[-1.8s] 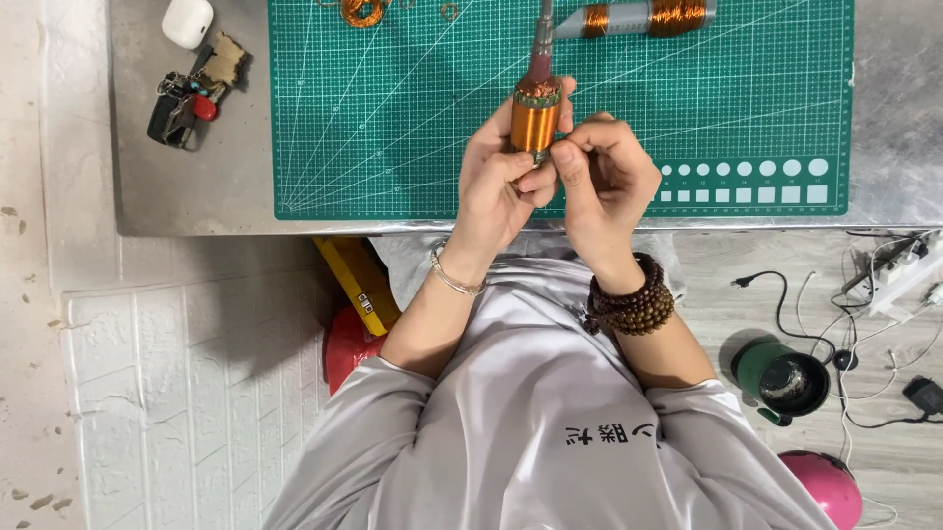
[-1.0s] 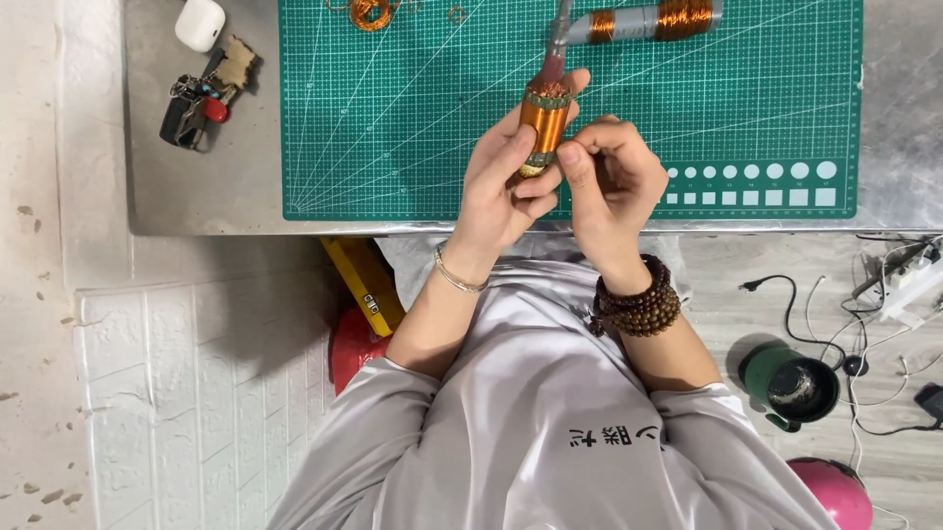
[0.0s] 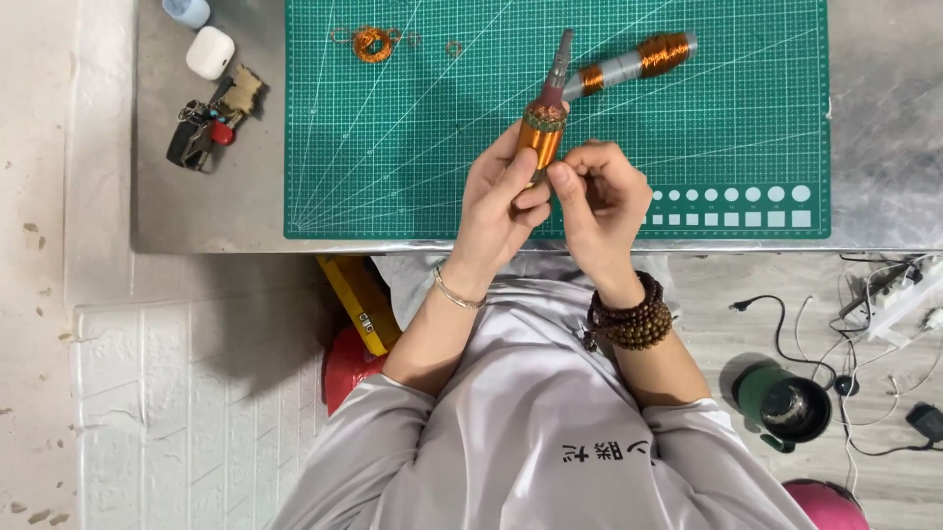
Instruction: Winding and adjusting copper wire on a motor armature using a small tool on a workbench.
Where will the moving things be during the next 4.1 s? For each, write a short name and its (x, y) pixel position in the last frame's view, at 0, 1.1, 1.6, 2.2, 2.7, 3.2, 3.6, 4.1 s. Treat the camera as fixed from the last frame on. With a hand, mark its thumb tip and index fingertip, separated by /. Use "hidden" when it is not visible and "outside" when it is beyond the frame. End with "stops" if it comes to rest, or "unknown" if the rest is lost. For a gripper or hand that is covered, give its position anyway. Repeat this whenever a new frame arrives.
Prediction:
left hand: (531, 160)/(548, 118) (522, 146)/(543, 107) (530, 150)/(555, 118) (525, 149)/(549, 114) (538, 181)/(555, 124) (541, 172)/(560, 127) (532, 150)/(554, 103) (546, 178)/(563, 123)
right hand: (557, 160)/(554, 176) (558, 164)/(562, 170) (562, 161)/(568, 170) (563, 162)/(566, 170) (560, 165)/(567, 173) (559, 173)/(567, 178) (569, 162)/(574, 167) (562, 169)/(568, 175)

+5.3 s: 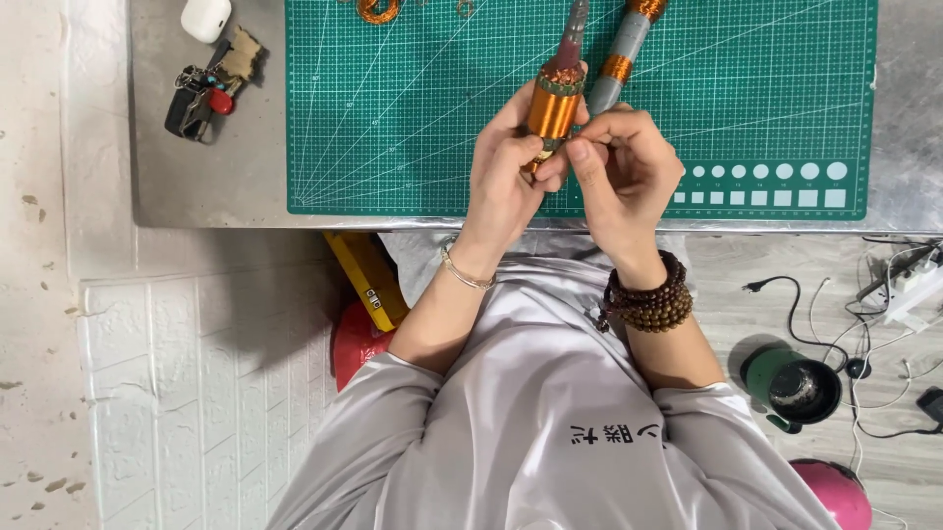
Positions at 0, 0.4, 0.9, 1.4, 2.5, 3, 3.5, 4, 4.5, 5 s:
copper-wound motor armature: (554, 106) (562, 105) (566, 104) (564, 100) (539, 97) (502, 91) (513, 88) (462, 78) (483, 92) (502, 94)
gray tube spool of copper wire: (629, 37) (629, 37) (629, 37) (629, 37) (629, 37) (612, 25) (594, 25) (592, 33) (606, 32) (596, 30)
left hand: (543, 140)/(569, 84) (544, 135)/(575, 82) (550, 119)/(593, 71) (538, 118)/(564, 73) (547, 136)/(552, 71) (512, 120)/(524, 65) (525, 119)/(512, 61) (481, 103)/(463, 50) (484, 123)/(504, 73) (514, 130)/(508, 59)
right hand: (575, 140)/(584, 140) (578, 137)/(583, 141) (584, 129)/(578, 137) (576, 136)/(583, 141) (568, 134)/(574, 120) (562, 107)/(557, 104) (580, 95)/(576, 101) (572, 113)/(577, 119) (606, 102)/(607, 110) (534, 133)/(537, 94)

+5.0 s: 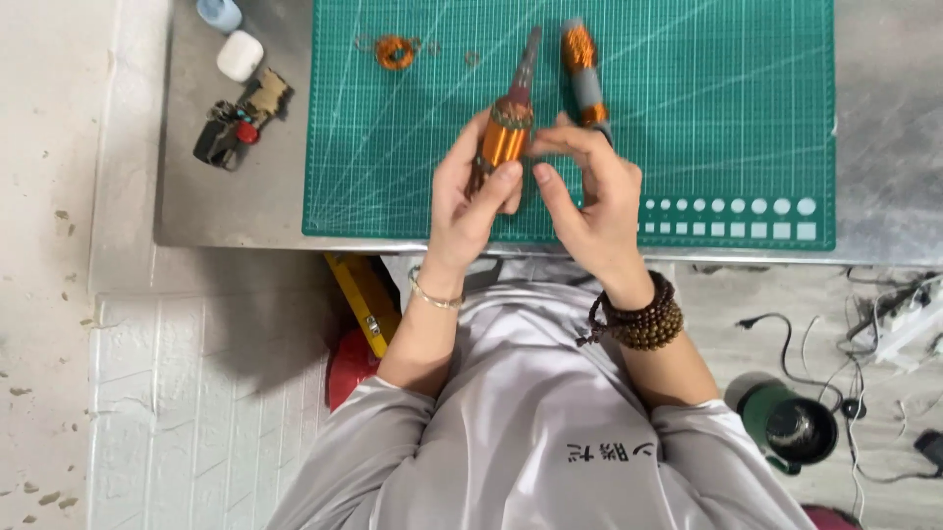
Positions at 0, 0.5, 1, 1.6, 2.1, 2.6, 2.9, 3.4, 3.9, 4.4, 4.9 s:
copper-wound motor armature: (507, 135) (533, 153) (529, 152) (508, 155) (465, 142) (405, 126) (375, 119) (404, 85) (435, 91) (456, 87) (465, 89)
gray tube spool of copper wire: (586, 85) (552, 99) (531, 101) (541, 111) (540, 102) (547, 102) (550, 105) (603, 116) (649, 87) stops
left hand: (517, 166)/(513, 106) (521, 174)/(538, 127) (524, 186)/(542, 135) (502, 193)/(531, 149) (460, 174)/(496, 121) (406, 160)/(430, 105) (378, 148)/(400, 94) (407, 118)/(431, 62) (435, 107)/(461, 65) (447, 100)/(457, 51) (468, 118)/(469, 60)
right hand: (535, 168)/(538, 135) (555, 177)/(554, 187) (573, 169)/(568, 179) (581, 165)/(577, 179) (602, 142)/(603, 154) (603, 113)/(605, 125) (600, 104)/(600, 115) (656, 67)/(660, 81) (680, 41)/(683, 57) (699, 42)/(699, 51) (683, 66)/(700, 16)

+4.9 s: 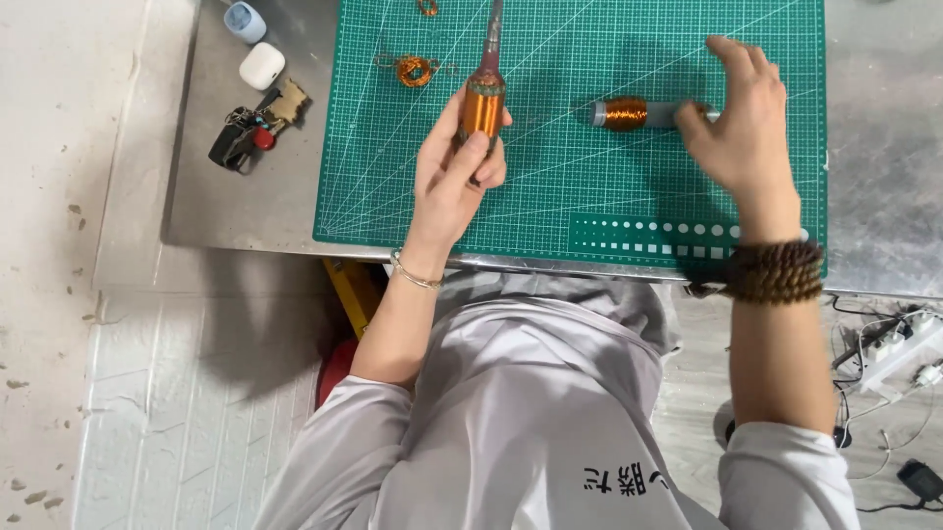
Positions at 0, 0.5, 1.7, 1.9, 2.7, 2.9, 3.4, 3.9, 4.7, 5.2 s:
copper-wound motor armature: (482, 107) (508, 126) (538, 156) (537, 150) (541, 150) (543, 153) (536, 146) (526, 144) (540, 152) (548, 142)
left hand: (484, 135)/(487, 81) (504, 153)/(517, 99) (522, 165)/(555, 122) (514, 153)/(553, 126) (524, 153)/(568, 121) (518, 157)/(548, 115) (528, 174)/(546, 115) (530, 171)/(548, 114) (547, 190)/(567, 120) (525, 133)/(563, 111)
right hand: (685, 97)/(703, 52) (536, 164)/(547, 164) (555, 183)/(559, 191) (560, 172)/(564, 182) (563, 172)/(555, 182) (568, 172)/(561, 182) (561, 164)/(560, 176) (554, 161)/(556, 174) (571, 168)/(566, 182) (568, 159)/(566, 172)

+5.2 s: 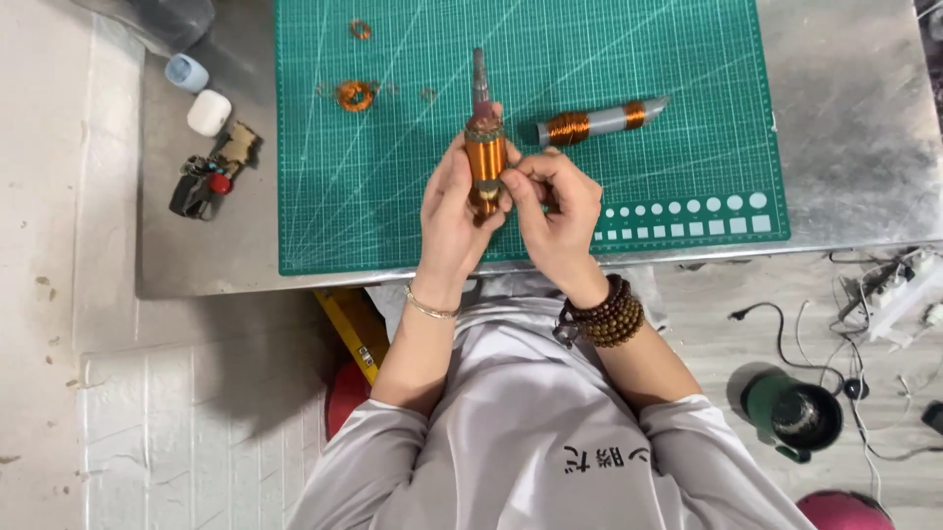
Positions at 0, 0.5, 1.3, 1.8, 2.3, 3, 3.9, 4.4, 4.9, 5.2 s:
left hand: (460, 148)/(498, 119) (482, 169)/(503, 124) (484, 175)/(492, 129) (479, 176)/(496, 133) (489, 196)/(505, 134) (478, 181)/(488, 127) (489, 190)/(498, 140) (474, 172)/(494, 132) (505, 200)/(513, 139) (484, 184)/(516, 144)
right hand: (506, 167)/(506, 180) (505, 173)/(507, 183) (513, 172)/(506, 179) (518, 173)/(509, 178) (517, 179)/(523, 187) stops

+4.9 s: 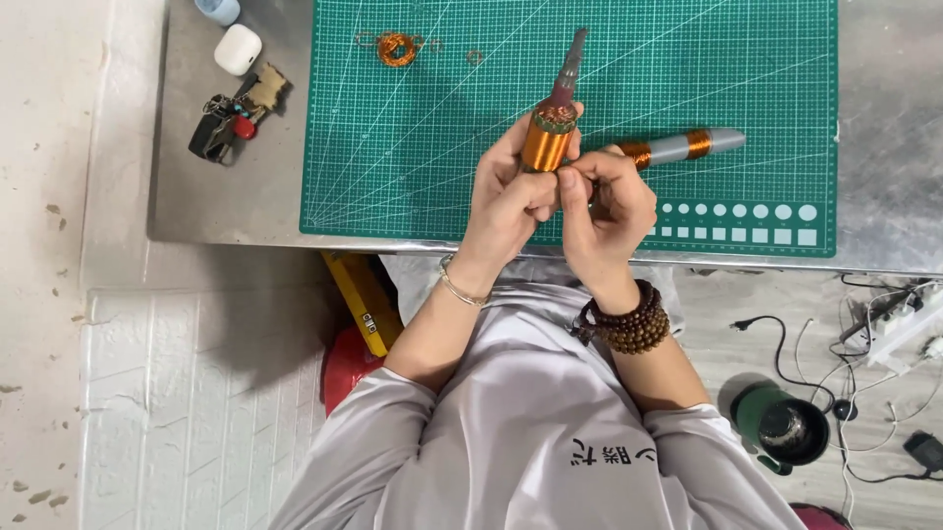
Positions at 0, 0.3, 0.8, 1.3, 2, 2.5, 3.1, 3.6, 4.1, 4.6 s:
copper-wound motor armature: (548, 140) (549, 142) (554, 140) (560, 135) (558, 131) (550, 132) (554, 126) (522, 116) (513, 115) (527, 123)
left hand: (557, 179)/(573, 113) (545, 158)/(580, 119) (526, 146)/(562, 109) (535, 143)/(564, 107) (532, 135)/(567, 112) (555, 155)/(572, 114) (541, 145)/(550, 98) (510, 137)/(539, 104) (512, 140)/(527, 102) (523, 154)/(525, 97)
right hand: (571, 163)/(564, 168) (574, 164)/(565, 173) (580, 154)/(573, 165) (581, 156)/(581, 166) (577, 155)/(577, 164) (571, 157)/(572, 166) (568, 149)/(577, 166) (569, 128)/(580, 147) (571, 130)/(576, 147) (573, 134)/(562, 141)

